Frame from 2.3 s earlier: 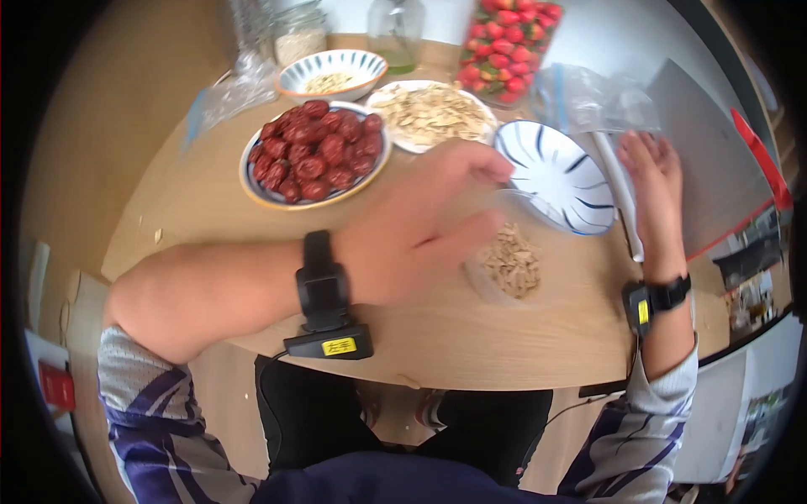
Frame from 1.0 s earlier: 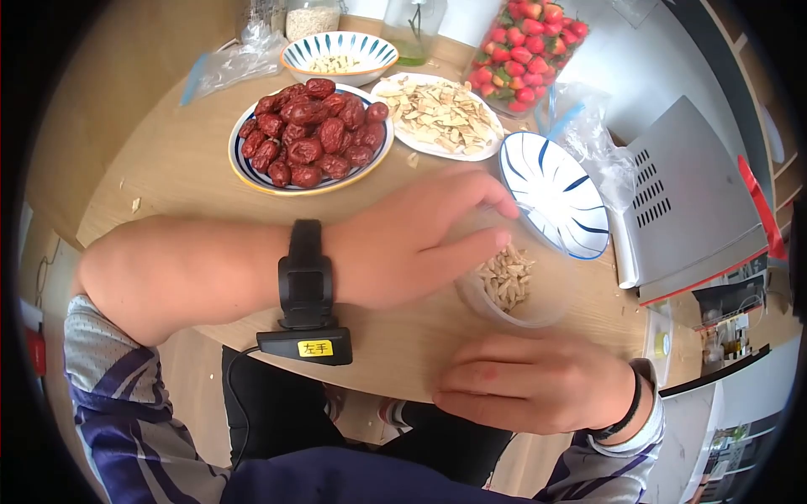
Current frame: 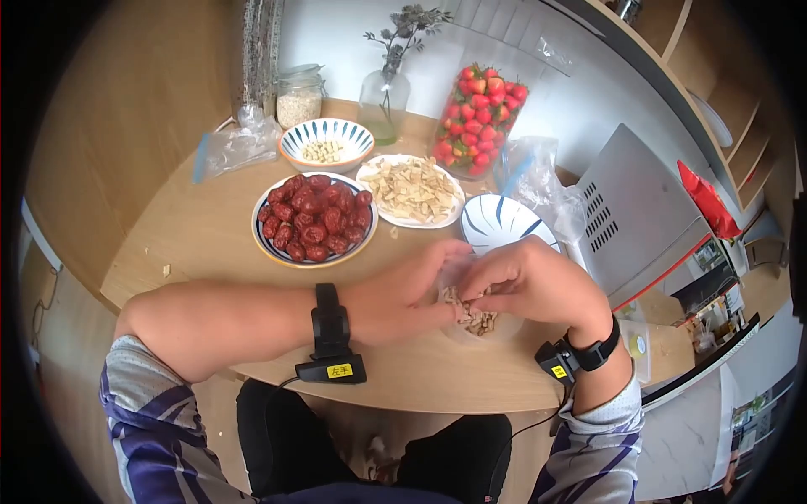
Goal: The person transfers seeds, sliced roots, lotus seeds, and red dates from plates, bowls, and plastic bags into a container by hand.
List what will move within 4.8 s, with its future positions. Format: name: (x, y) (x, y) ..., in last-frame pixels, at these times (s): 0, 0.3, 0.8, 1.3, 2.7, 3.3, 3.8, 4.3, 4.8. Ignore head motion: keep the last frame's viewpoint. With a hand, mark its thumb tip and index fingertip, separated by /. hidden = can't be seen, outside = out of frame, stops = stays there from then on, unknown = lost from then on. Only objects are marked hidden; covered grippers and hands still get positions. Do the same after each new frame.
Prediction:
bunch of pale seeds: (469, 310) (517, 244) (515, 237) (506, 242) stops
left hand: (449, 312)/(466, 250) (447, 314)/(470, 252) (448, 339)/(469, 251) (458, 345)/(479, 250) (457, 346)/(471, 255) stops
right hand: (479, 312)/(468, 298) (520, 242)/(516, 229) (522, 243)/(518, 225) (487, 331)/(466, 308) (468, 336)/(454, 313) (525, 229)/(522, 210) (529, 226)/(524, 203) (480, 336)/(466, 305) (486, 312)/(476, 303)

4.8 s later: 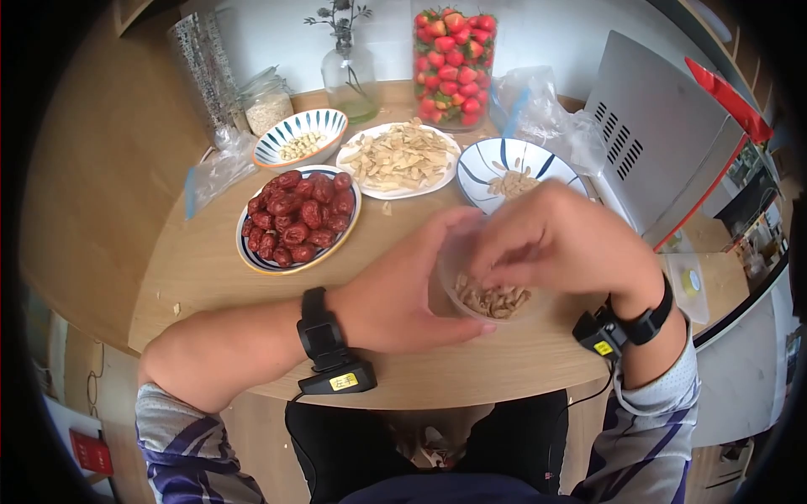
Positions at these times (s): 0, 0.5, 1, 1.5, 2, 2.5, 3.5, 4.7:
clear plastic container: (492, 275) (487, 271) (473, 255) (477, 277) (487, 272) (472, 255) (484, 265) (463, 257)
left hand: (476, 331)/(478, 210) (473, 329)/(476, 208) (481, 313)/(461, 190) (478, 327)/(466, 207) (477, 327)/(463, 206) (469, 309)/(455, 186) (474, 324)/(467, 198) (467, 300)/(463, 185)
right hand: (500, 278)/(485, 270) (527, 186)/(519, 177) (495, 295)/(461, 257) (502, 303)/(485, 296) (530, 173)/(523, 150) (510, 254)/(486, 236) (491, 262)/(479, 251) (478, 285)/(464, 257)

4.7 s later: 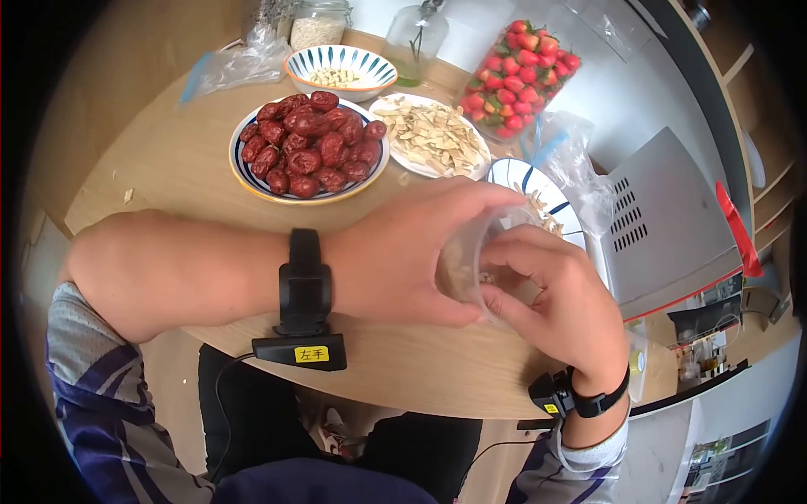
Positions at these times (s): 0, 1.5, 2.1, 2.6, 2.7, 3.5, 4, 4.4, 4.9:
clear plastic container: (485, 263) (498, 269) (492, 269) (499, 274) (498, 274) (489, 255) (483, 267) (483, 265) (491, 265)
left hand: (468, 307)/(517, 196) (466, 323)/(511, 201) (468, 321)/(515, 205) (459, 326)/(506, 208) (456, 327)/(505, 208) (460, 291)/(513, 181) (464, 304)/(515, 195) (465, 312)/(513, 198) (462, 315)/(507, 198)
right hand: (485, 296)/(483, 264) (568, 198)/(574, 182) (483, 312)/(473, 294) (561, 226)/(559, 211) (583, 199)/(584, 185) (508, 270)/(503, 224) (482, 300)/(472, 278) (506, 266)/(496, 251) (555, 215)/(555, 204)

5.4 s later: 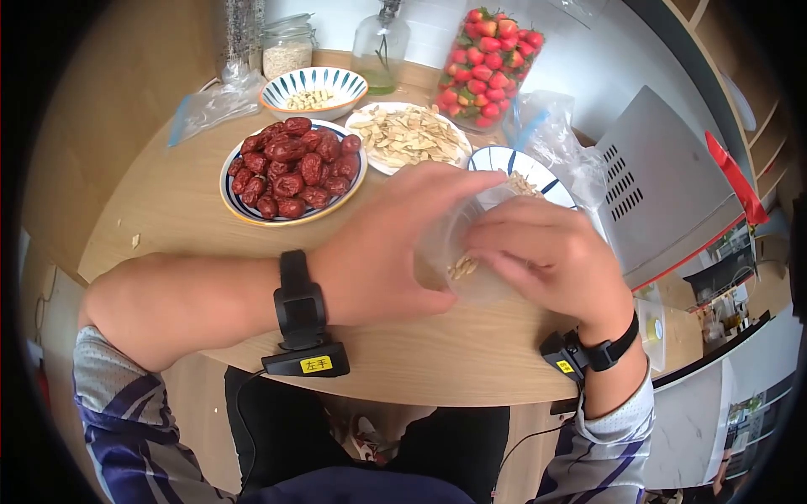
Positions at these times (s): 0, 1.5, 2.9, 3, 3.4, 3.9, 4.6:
clear plastic container: (469, 244) (463, 240) (569, 180) (572, 178) (555, 160) (489, 222) (441, 230)
left hand: (444, 284)/(498, 172) (455, 296)/(470, 169) (446, 236)/(445, 158) (447, 240)/(448, 166) (433, 259)/(426, 191) (402, 224)/(382, 171) (397, 154)/(395, 100)
right hand: (492, 253)/(481, 240) (542, 170)/(531, 160) (554, 210)/(570, 141) (555, 207)/(572, 138) (541, 187)/(579, 124) (500, 283)/(504, 165) (469, 290)/(472, 181)

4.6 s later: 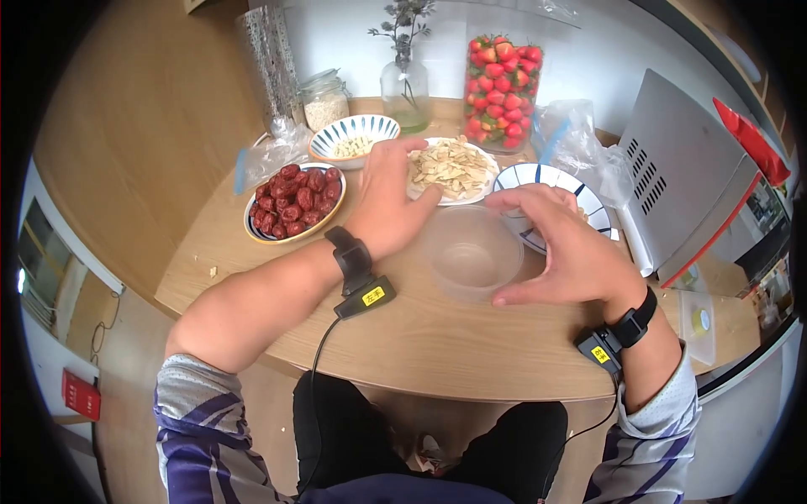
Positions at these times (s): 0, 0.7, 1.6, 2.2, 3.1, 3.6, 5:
clear plastic container: (472, 252) (489, 248) (481, 248) stops
handful of sliced roots: (449, 168) (452, 164) (428, 132) (476, 259) stops
left hand: (430, 190)/(419, 142) (450, 180)/(461, 149) (433, 131)/(434, 119) (498, 237)/(512, 222) (445, 166)/(459, 154) (445, 134)/(453, 123) (451, 174)/(466, 157)

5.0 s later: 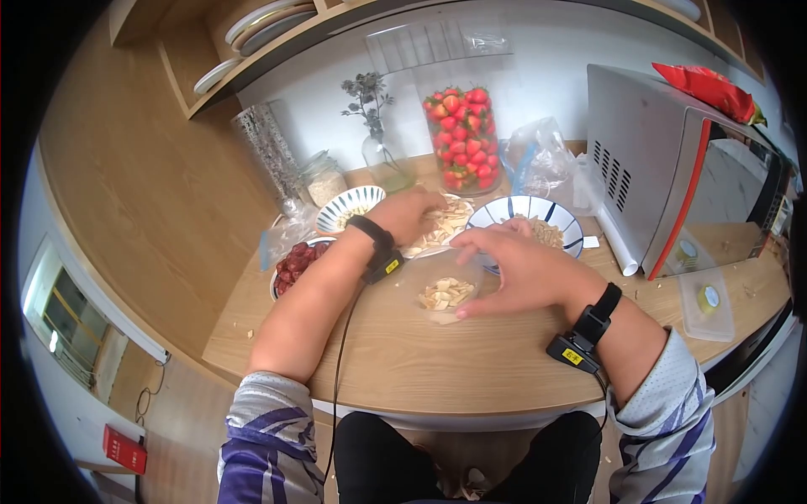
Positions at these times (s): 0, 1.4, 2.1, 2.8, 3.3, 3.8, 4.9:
left hand: (432, 226)/(443, 207) (422, 235)/(411, 201) (419, 233)/(408, 214) (440, 232)/(421, 216) (462, 252)/(456, 251) (451, 211)/(438, 182) (448, 207)/(437, 197)

